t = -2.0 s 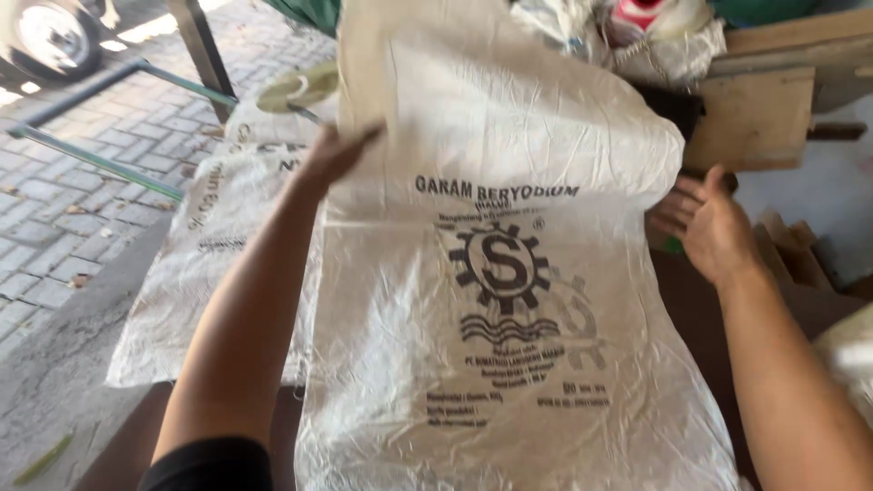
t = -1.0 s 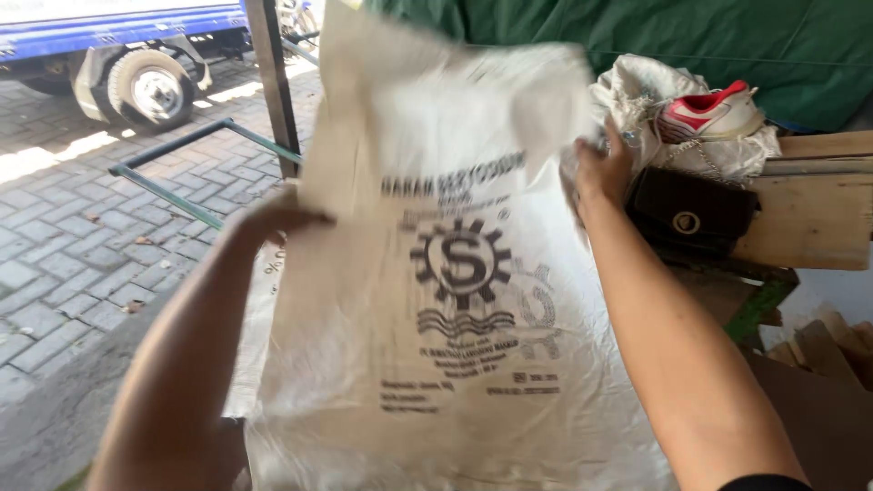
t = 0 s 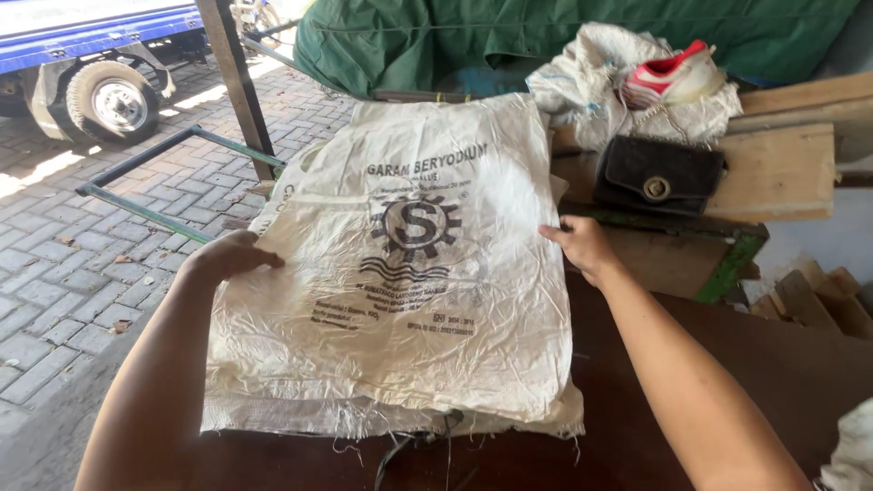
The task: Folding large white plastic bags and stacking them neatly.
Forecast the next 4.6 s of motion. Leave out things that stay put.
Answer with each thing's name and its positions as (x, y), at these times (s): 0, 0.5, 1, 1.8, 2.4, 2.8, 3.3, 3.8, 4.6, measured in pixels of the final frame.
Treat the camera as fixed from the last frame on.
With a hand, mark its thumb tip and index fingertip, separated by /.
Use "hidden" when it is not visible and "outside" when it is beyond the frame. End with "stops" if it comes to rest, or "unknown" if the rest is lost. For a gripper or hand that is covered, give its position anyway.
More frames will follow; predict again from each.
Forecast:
white printed woven salt sack: (406, 266) (410, 246) (406, 227) stops
left hand: (282, 263)/(261, 244) (458, 304)/(448, 237) outside/(720, 469) outside outside outside/(475, 489) outside outside outside
right hand: (541, 230)/(543, 228) (539, 292)/(567, 239) outside/(759, 467) outside outside outside outside outside outside

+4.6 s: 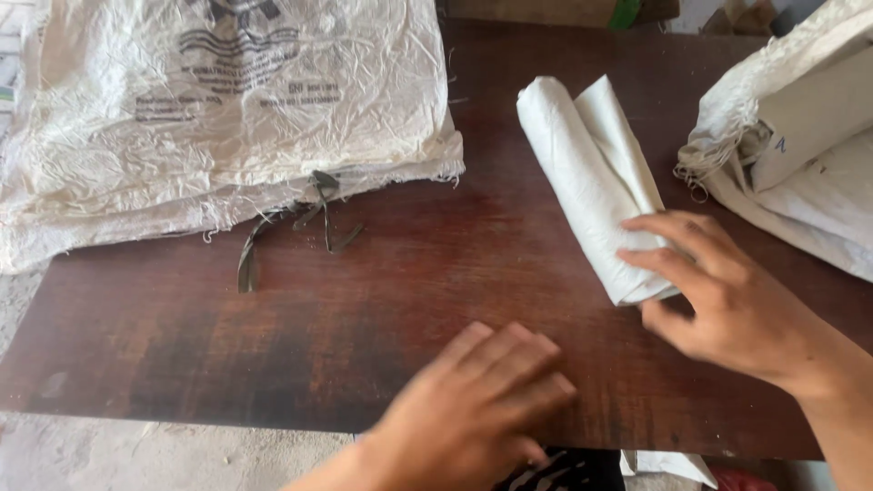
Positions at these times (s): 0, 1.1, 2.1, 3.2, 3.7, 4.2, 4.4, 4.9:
white printed woven salt sack: (597, 191) (601, 210) (617, 190) (523, 132) (528, 130) (576, 114) (588, 105) (591, 129)
left hand: (537, 446)/(560, 372) (537, 243)/(535, 156) (498, 247)/(477, 197) (347, 88)/(366, 103) (350, 89)/(366, 96) (344, 76)/(361, 84) (343, 80)/(354, 85) (431, 125)/(385, 92)
right hand: (647, 295)/(631, 257) (670, 169)/(669, 160) (784, 123)/(796, 113) (592, 214)/(624, 130) (608, 211)/(617, 172) (854, 91)/(849, 55) (763, 112)/(756, 78) (701, 140)/(710, 75)

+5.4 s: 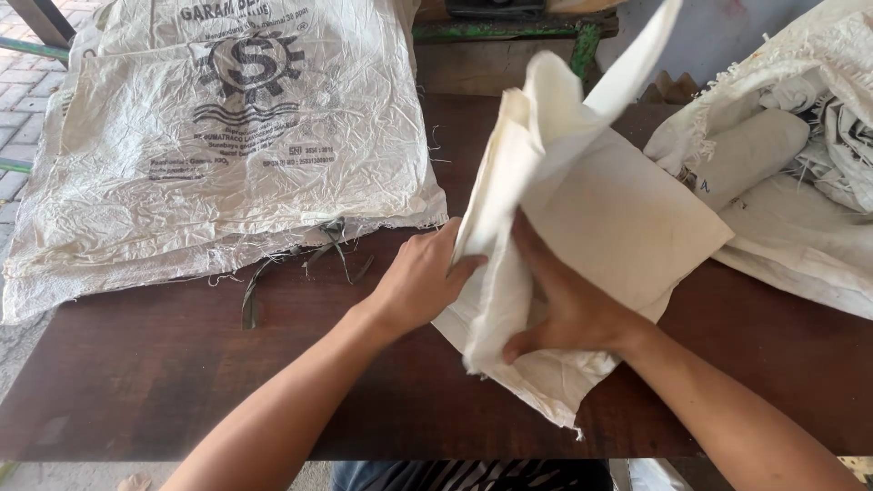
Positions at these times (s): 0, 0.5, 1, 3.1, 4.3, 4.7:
white printed woven salt sack: (566, 218) (550, 215) (571, 156) (395, 165) (320, 79) (234, 29)
left hand: (480, 262)/(466, 219) (461, 239)/(403, 178) (411, 181)/(405, 162) outside outside outside
right hand: (508, 359)/(517, 208) (549, 243)/(559, 202) (636, 210)/(634, 181) (613, 244)/(613, 222) (527, 128)/(530, 103) (429, 70)/(439, 21)

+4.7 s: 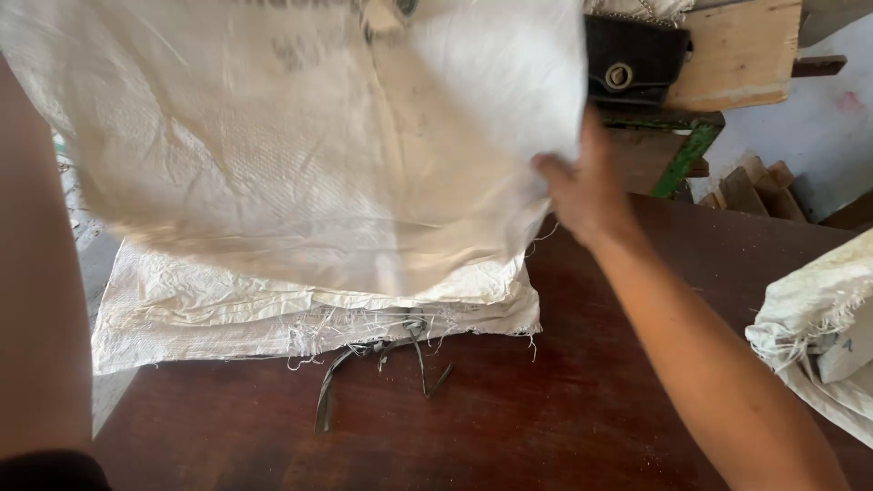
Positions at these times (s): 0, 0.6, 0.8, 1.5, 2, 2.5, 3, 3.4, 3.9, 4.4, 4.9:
white printed woven salt sack: (355, 95) (339, 137) (337, 140) (351, 141) stops
white printed woven salt sack: (846, 348) (846, 348) (846, 348) (846, 348) (846, 348) (846, 348) outside (830, 361) (636, 302) (628, 303) (613, 290)
left hand: outside/(136, 10) (179, 225)/(163, 206) (185, 221)/(157, 193) (323, 274)/(315, 227) (595, 406)/(605, 355) (609, 414)/(615, 367) (612, 414)/(617, 368) (641, 416)/(629, 305) (562, 329)/(540, 275) (576, 351)/(552, 251) (537, 323)/(526, 239)
right hand: (538, 151)/(554, 105) (487, 221)/(493, 208) (483, 238)/(502, 208) (513, 280)/(506, 242) (634, 395)/(625, 354) (791, 313)/(867, 256) outside outside (628, 322)/(608, 314) (656, 326)/(634, 311) (663, 307)/(635, 299)

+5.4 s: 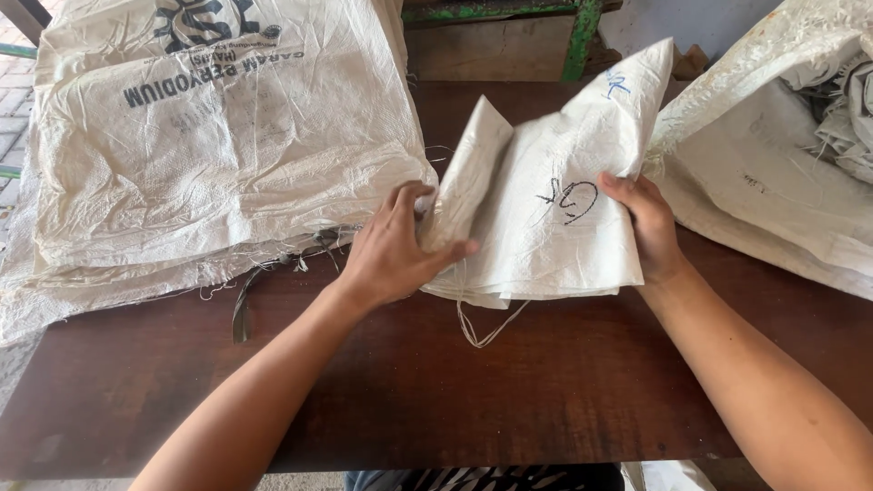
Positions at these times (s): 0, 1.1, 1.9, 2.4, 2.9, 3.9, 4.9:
white printed woven salt sack: (546, 198) (460, 171) (482, 135) (502, 138) (551, 209) (488, 135) (414, 211)
left hand: (463, 240)/(422, 188) (356, 154)/(356, 141) (316, 126)/(309, 122) (369, 154)/(374, 161) (470, 259)/(464, 212) (95, 47)/(109, 26) (101, 201)/(82, 175)
right hand: (606, 176)/(575, 168) (532, 245)/(543, 188) (667, 146)/(661, 149) (652, 152)/(700, 115) (486, 311)/(496, 227) (804, 133)/(760, 109) unknown

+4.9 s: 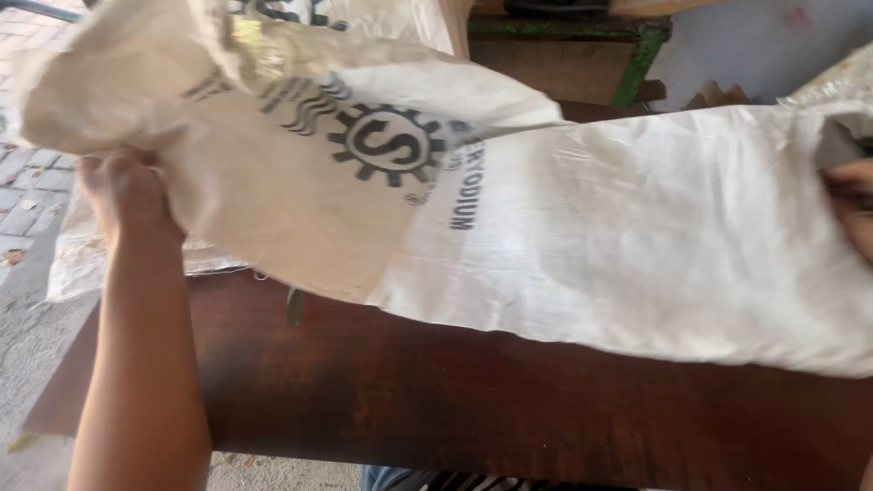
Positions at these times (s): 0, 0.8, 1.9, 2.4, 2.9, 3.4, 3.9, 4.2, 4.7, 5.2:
white printed woven salt sack: (443, 198) (412, 224) (423, 217) (322, 108) (280, 90) (302, 120) (274, 73) (294, 103) (284, 98) (284, 98)
left hand: (143, 154)/(125, 126) (126, 178)/(102, 148) (217, 193)/(219, 187) outside (83, 55)/(70, 49) (140, 92)/(130, 106) outside (183, 86)/(121, 50) (344, 252)/(338, 178) (364, 253)/(355, 180)

